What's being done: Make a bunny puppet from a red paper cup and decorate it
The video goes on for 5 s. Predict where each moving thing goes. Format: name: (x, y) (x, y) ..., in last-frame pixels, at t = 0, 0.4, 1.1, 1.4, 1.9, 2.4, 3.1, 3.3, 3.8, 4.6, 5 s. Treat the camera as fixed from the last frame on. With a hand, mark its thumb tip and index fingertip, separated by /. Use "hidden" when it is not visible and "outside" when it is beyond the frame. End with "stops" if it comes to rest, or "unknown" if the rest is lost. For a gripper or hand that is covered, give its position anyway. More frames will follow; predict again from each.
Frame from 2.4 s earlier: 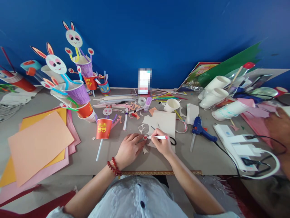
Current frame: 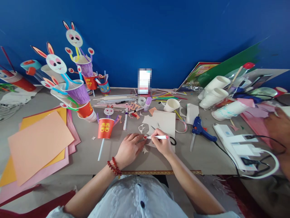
white marker with red end: (158, 137) (157, 137) (159, 137) (159, 137) (160, 135) (165, 134) (164, 137) (164, 137) (165, 136) (154, 136) (150, 137)
left hand: (144, 145)/(148, 141) (143, 145)/(148, 141) (143, 145)/(148, 141) (143, 145)/(147, 141) (143, 145)/(148, 141) (143, 145)/(147, 142) (117, 135)/(120, 129) (132, 143)/(136, 139) (134, 136)/(136, 135) (134, 145)/(140, 141) (135, 145)/(139, 142)
right hand: (152, 136)/(154, 140) (152, 136)/(153, 140) (153, 136)/(154, 140) (153, 135)/(154, 139) (154, 133)/(155, 137) (161, 130)/(157, 125) (159, 133)/(157, 128) (158, 133)/(156, 128) (160, 133)/(156, 128) (148, 134)/(148, 137) (145, 136)/(145, 140)

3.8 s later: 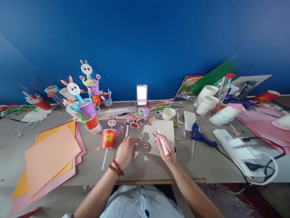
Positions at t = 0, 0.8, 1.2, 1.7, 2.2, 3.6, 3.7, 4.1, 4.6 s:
white marker with red end: (163, 143) (153, 143) (150, 145) stops
left hand: (135, 145)/(137, 143) (136, 154)/(141, 149) stops
right hand: (158, 140)/(154, 135) (148, 142)/(148, 145) (145, 144)/(146, 148) stops

